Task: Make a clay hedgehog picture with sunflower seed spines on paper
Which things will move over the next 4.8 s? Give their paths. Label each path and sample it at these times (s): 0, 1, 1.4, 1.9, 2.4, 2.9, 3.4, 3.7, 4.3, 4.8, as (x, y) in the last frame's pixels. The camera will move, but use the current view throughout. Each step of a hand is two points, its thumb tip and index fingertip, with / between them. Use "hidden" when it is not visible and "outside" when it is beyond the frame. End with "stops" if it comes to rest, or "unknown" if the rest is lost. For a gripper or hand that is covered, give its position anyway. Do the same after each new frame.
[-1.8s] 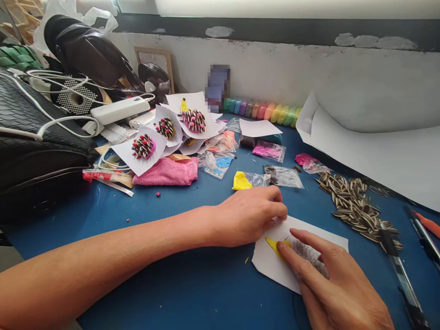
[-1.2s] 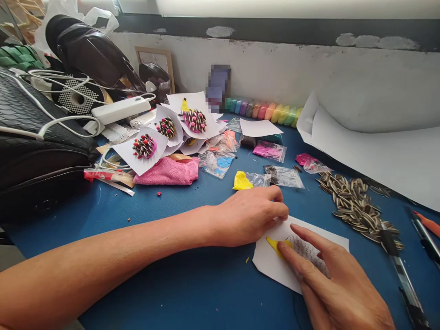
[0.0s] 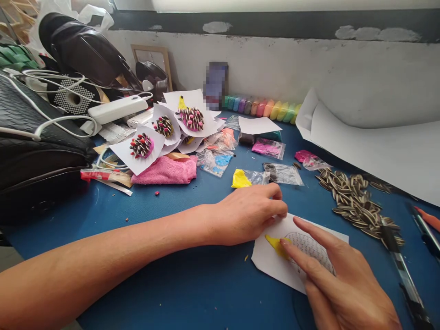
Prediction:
left hand: (274, 218)/(278, 222) (274, 220)/(278, 223) (276, 221)/(276, 223) (267, 232)/(278, 233) (271, 267)/(285, 230) stops
right hand: (311, 270)/(284, 244) (305, 267)/(280, 246) (331, 265)/(300, 241) (314, 282)/(294, 254) (303, 265)/(282, 239) (297, 264)/(276, 242) (303, 268)/(280, 243) (302, 272)/(280, 245) (307, 276)/(284, 243) (309, 274)/(285, 244)

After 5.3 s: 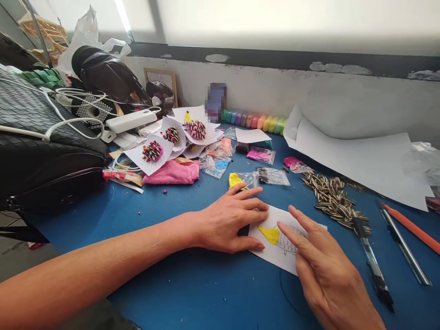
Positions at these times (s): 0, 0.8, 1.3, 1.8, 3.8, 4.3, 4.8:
small bag of black clay: (273, 176) (273, 176) (273, 176) (273, 176) (283, 179) (284, 170) (316, 218)
left hand: (261, 251)/(272, 221) (263, 252)/(276, 210) (254, 212)/(259, 189) (253, 210)/(257, 185) (272, 193)/(277, 187) (290, 166)/(286, 168) (333, 213)/(318, 210)
right hand: (301, 250)/(279, 224) (289, 259)/(287, 227) (283, 261)/(284, 227) (292, 257)/(289, 225) unknown

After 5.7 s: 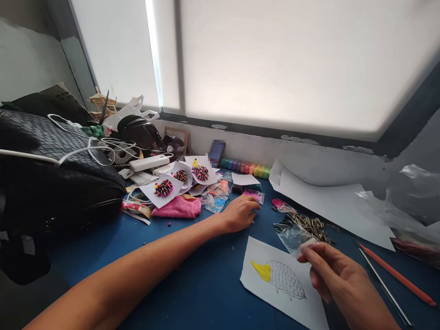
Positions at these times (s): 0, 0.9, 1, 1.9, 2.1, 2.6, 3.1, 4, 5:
small bag of black clay: (292, 237) (269, 229) stops
small bag of magenta clay: (254, 196) (258, 194) (261, 191) (267, 209) (271, 212) (293, 232) (295, 231) (297, 231) (291, 241)
small bag of yellow clay: (239, 212) (239, 212) (239, 212) (239, 212) (239, 212) (240, 229) (250, 211) hidden (249, 202)
left hand: (261, 214)/(261, 206) (264, 197)/(262, 192) (267, 195)/(266, 191) (278, 211)/(274, 213) (280, 218)/(280, 217) (245, 232)/(251, 222) (254, 214)/(253, 209) (291, 213)/(291, 213) (287, 235)/(285, 231)
right hand: (299, 241)/(296, 254) (289, 244)/(288, 234) (291, 243)/(288, 235) (289, 254)/(277, 245) (293, 241)/(287, 233) (302, 233)/(300, 246) (304, 233)/(305, 245) (300, 233)/(297, 239) (293, 244)/(291, 265)

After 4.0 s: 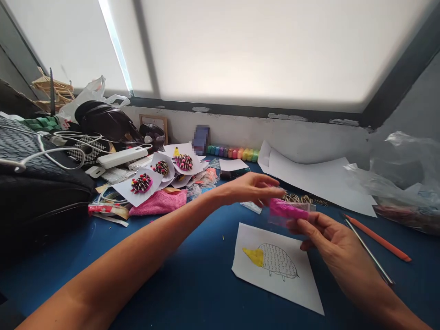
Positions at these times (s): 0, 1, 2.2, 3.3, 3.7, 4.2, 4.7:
small bag of magenta clay: (290, 214) (281, 226) (281, 222) (283, 220) (284, 221) (282, 223) (282, 217)
left hand: (283, 195)/(283, 194) (279, 219)/(277, 215) (276, 204)/(279, 214) (279, 212)/(272, 219) (278, 212)/(270, 211) (271, 214)/(272, 216) (266, 206)/(266, 205)
right hand: (293, 215)/(289, 220) (286, 230)/(285, 251) (299, 224)/(291, 221) (291, 225)/(282, 217) (290, 229)/(284, 223) (288, 229)/(278, 219) (297, 222)/(295, 227)

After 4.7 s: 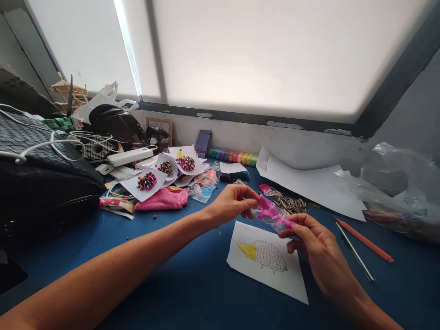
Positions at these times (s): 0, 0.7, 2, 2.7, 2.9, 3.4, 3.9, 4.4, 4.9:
left hand: (259, 205)/(260, 204) (261, 201)/(258, 202) (263, 209)/(262, 206) (272, 216)/(266, 213) (278, 227)/(271, 224) (279, 224)/(266, 219) (281, 215)/(269, 223) (275, 212)/(264, 221) (274, 208)/(257, 214)
right hand: (285, 218)/(285, 224) (281, 220)/(274, 217) (281, 221)/(283, 228) (280, 219)/(282, 231) (282, 216)/(282, 230) (285, 214)/(283, 231) (278, 219)/(270, 229) (279, 218)/(275, 229) (282, 214)/(279, 226)

